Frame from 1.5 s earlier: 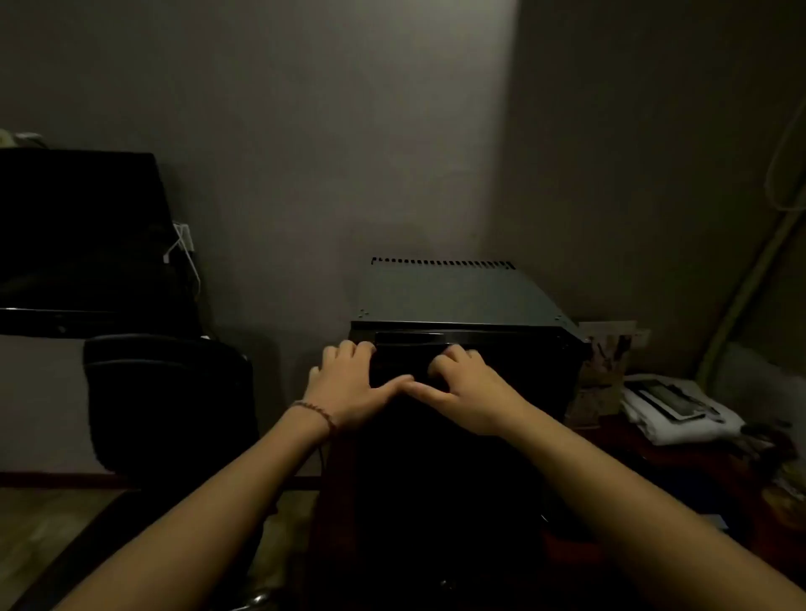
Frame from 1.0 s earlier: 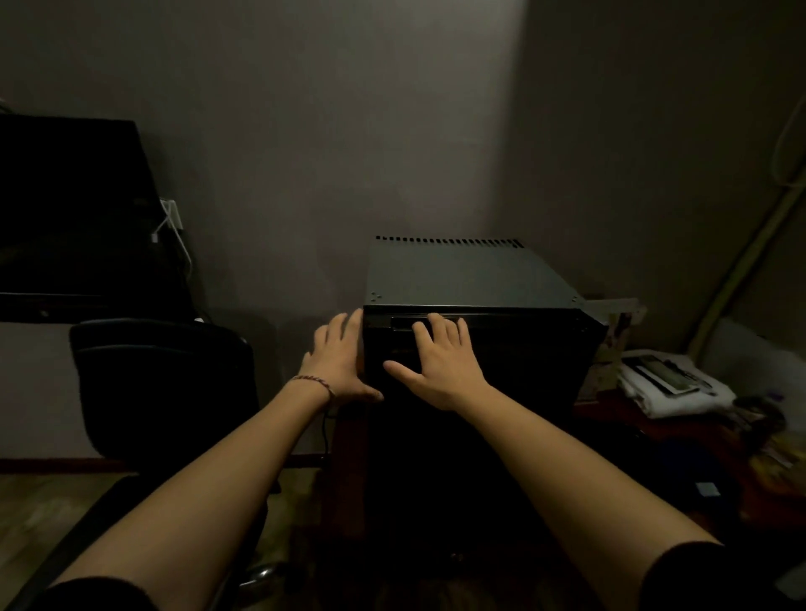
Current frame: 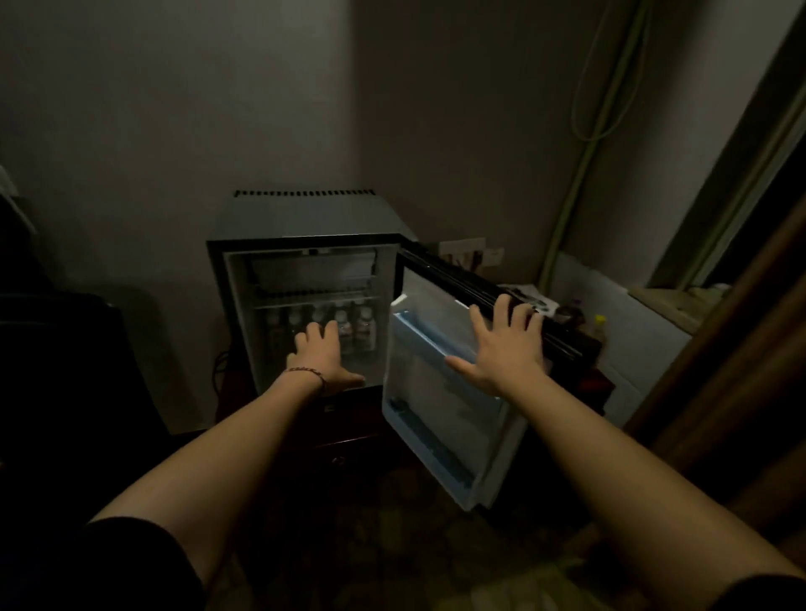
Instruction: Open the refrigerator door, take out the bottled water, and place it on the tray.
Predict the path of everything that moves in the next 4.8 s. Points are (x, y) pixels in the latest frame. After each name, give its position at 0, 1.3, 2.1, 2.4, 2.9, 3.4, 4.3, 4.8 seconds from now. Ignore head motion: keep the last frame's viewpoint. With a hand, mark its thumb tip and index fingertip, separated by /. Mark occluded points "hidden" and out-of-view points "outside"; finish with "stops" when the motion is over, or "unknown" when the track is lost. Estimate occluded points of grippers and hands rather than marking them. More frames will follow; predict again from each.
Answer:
black mini fridge door: (456, 378) (505, 362) stops
clear water bottle, white cap: (276, 335) (276, 335) (274, 331) (274, 339) (351, 422) (539, 550) (618, 402) (541, 349)
clear water bottle, white cap: (297, 328) (297, 328) (298, 328) (297, 334) (385, 408) (580, 556) (650, 396) (567, 341)
left hand: (368, 381)/(331, 322) (295, 362)/(275, 354) (294, 319)/(285, 309) (294, 337)/(285, 327) (377, 406)/(369, 378) (558, 533)/(539, 491) (624, 391)/(609, 374) (537, 337)/(519, 330)
right hand: (444, 354)/(478, 303) (307, 351)/(323, 346) (293, 326)/(289, 320) (297, 339)/(292, 326) (376, 397)/(377, 379) (555, 528)/(544, 498) (633, 383)/(624, 367) (549, 333)/(539, 325)

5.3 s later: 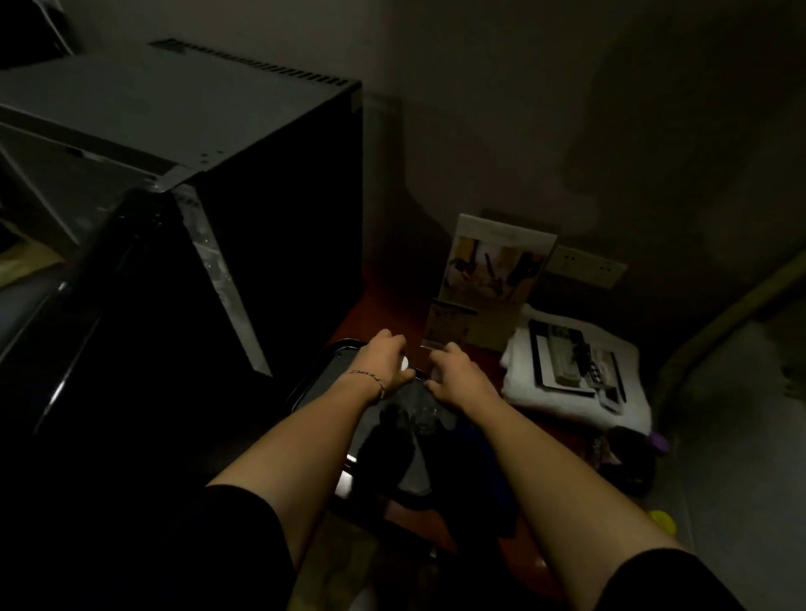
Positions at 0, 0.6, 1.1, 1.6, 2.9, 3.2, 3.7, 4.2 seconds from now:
clear water bottle, white cap: (398, 393) (428, 370) (434, 371) (433, 354) stops
clear water bottle, white cap: (432, 406) (453, 395) (458, 393) (460, 367) stops
clear water bottle, white cap: (249, 282) (249, 282) (249, 282) (249, 282) (249, 282) (249, 282) (252, 288) (260, 302)
left hand: (416, 370)/(403, 353) (447, 360)/(446, 346) (440, 373)/(436, 329) outside/(355, 568) outside (45, 331)/(53, 295) (179, 272)/(203, 248) (192, 267)/(209, 263)
right hand: (426, 384)/(431, 369) (450, 380)/(452, 364) (458, 399)/(473, 364) outside/(404, 599) outside (56, 353)/(91, 317) (169, 262)/(204, 256) (187, 276)/(218, 269)

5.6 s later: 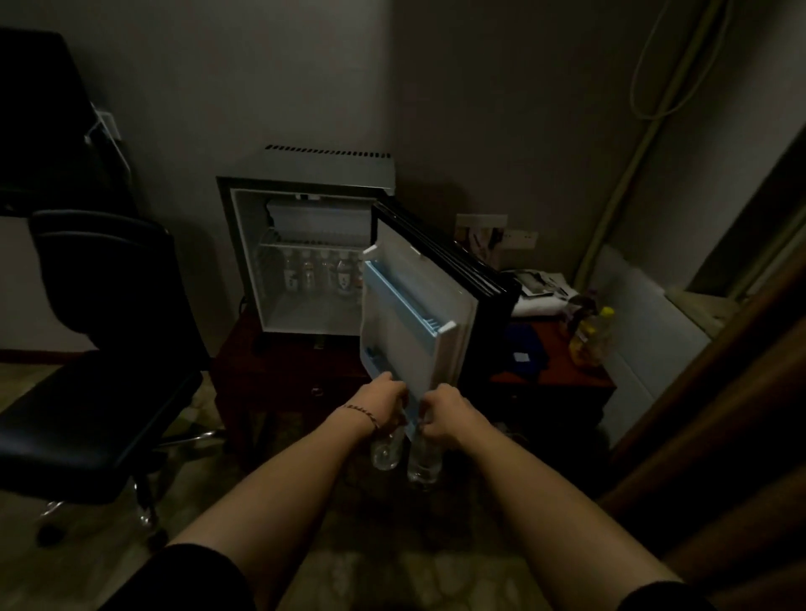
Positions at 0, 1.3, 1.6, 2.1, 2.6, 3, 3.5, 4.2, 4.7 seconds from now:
clear water bottle, white cap: (388, 438) (513, 343) (475, 315) (439, 299) stops
clear water bottle, white cap: (426, 451) (528, 343) (488, 316) (452, 302) (446, 306) (452, 302) stops
left hand: (405, 418)/(403, 399) (525, 317)/(522, 308) (483, 295)/(480, 288) (446, 282)/(443, 278) (441, 288)/(438, 281) (438, 283)/(432, 264) (499, 320)/(476, 297) (550, 446)/(518, 430) (425, 422)/(404, 402)
right hand: (423, 427)/(421, 416) (541, 324)/(534, 319) (500, 294)/(492, 291) (458, 280)/(452, 276) (452, 285)/(445, 282) (460, 279)/(455, 270) (507, 313)/(496, 294) (576, 440)/(550, 406) (452, 432)/(425, 399)

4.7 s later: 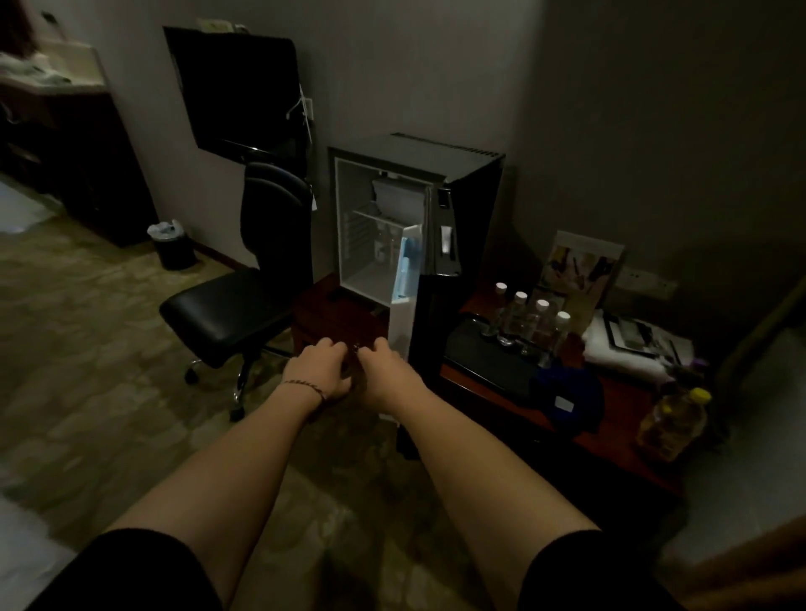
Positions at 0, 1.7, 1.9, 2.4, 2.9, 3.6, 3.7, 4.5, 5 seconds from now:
clear water bottle, white cap: hidden (371, 254) (373, 253) (353, 277) (339, 306) (314, 379) (319, 395) (459, 493) (511, 425)
clear water bottle, white cap: hidden (394, 267) (389, 261) (371, 278) (357, 304) (337, 389) (344, 406) (505, 481) (547, 426)
left hand: (354, 381)/(349, 357) (381, 239)/(385, 237) (379, 239)/(384, 239) (356, 252)/(359, 253) (345, 279)/(349, 274) (316, 348)/(324, 340) (323, 363)/(332, 354) (482, 464)/(480, 452) (538, 398)/(534, 388)
right hand: (361, 395)/(358, 358) (384, 248)/(390, 251) (378, 244)/(379, 247) (363, 258)/(368, 255) (351, 284)/(353, 277) (327, 366)/(333, 353) (335, 379)/(341, 368) (508, 458)/(510, 441) (547, 403)/(547, 390)

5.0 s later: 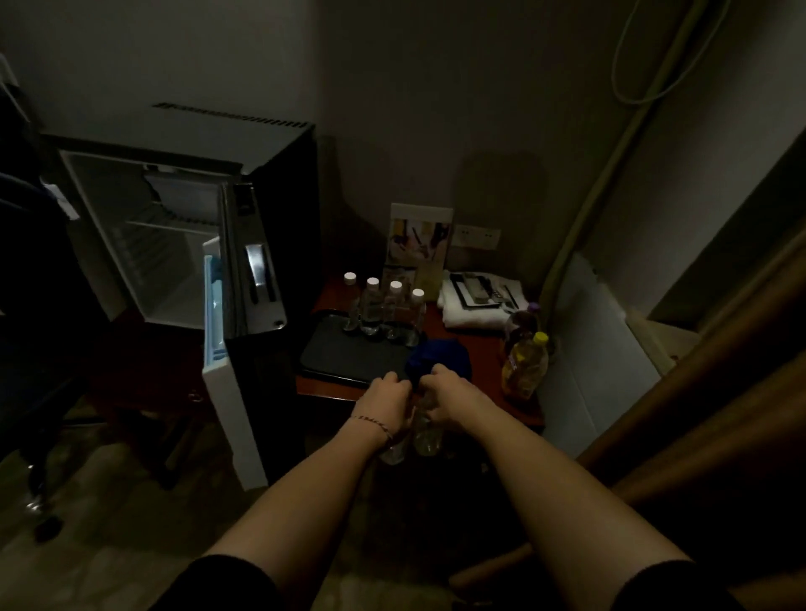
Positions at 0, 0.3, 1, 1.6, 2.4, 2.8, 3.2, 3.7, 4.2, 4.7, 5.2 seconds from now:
clear water bottle, white cap: (395, 435) (390, 378) (387, 320) stops
clear water bottle, white cap: (429, 425) (419, 371) (404, 324) (401, 325) (405, 330) stops
left hand: (414, 405)/(407, 393) (400, 354)/(396, 347) (389, 304)/(391, 300) (388, 310)/(387, 303) (420, 337)/(405, 307) (408, 438)/(388, 398) (316, 565)/(298, 522) (148, 559)/(128, 519) (76, 440)/(59, 416) (94, 311)/(88, 291) (160, 276)/(160, 260)
right hand: (424, 409)/(421, 392) (420, 354)/(420, 342) (404, 310)/(398, 304) (403, 317)/(396, 309) (424, 340)/(425, 314) (430, 442)/(427, 395) (341, 569)/(336, 499) (169, 591)/(154, 528) (103, 450)/(101, 411) (112, 323)/(136, 298) (172, 279)/(195, 266)

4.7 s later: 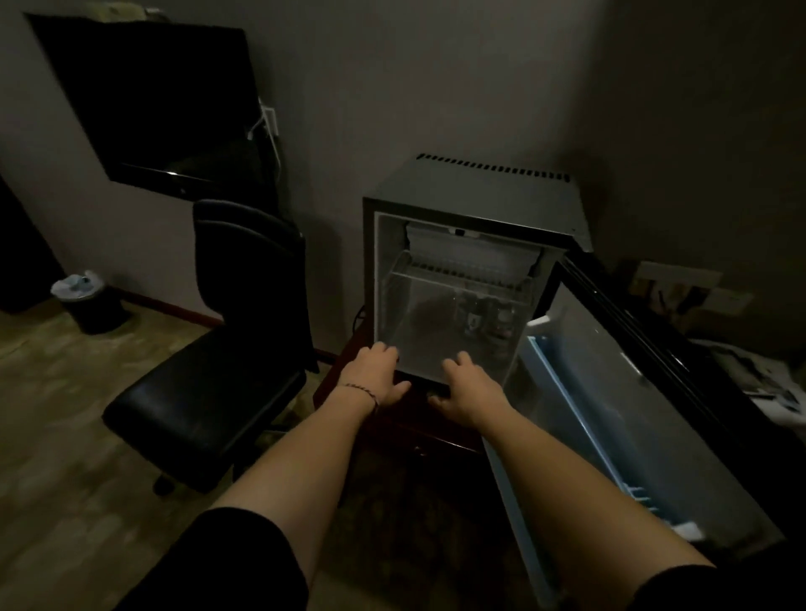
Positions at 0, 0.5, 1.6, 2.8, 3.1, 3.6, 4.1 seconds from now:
clear water bottle, white cap: (462, 311) (462, 311) (453, 318) (409, 433) (434, 509) outside outside
clear water bottle, white cap: (500, 331) (500, 331) (494, 332) (453, 448) (477, 526) outside outside
left hand: (410, 382)/(396, 357) (435, 337)/(425, 317) (459, 315)/(462, 305) (440, 406)/(425, 392) (466, 499)/(458, 479) outside outside
right hand: (429, 399)/(442, 369) (449, 342)/(462, 327) (475, 326)/(494, 309) (446, 421)/(449, 406) (468, 509)/(478, 485) outside outside

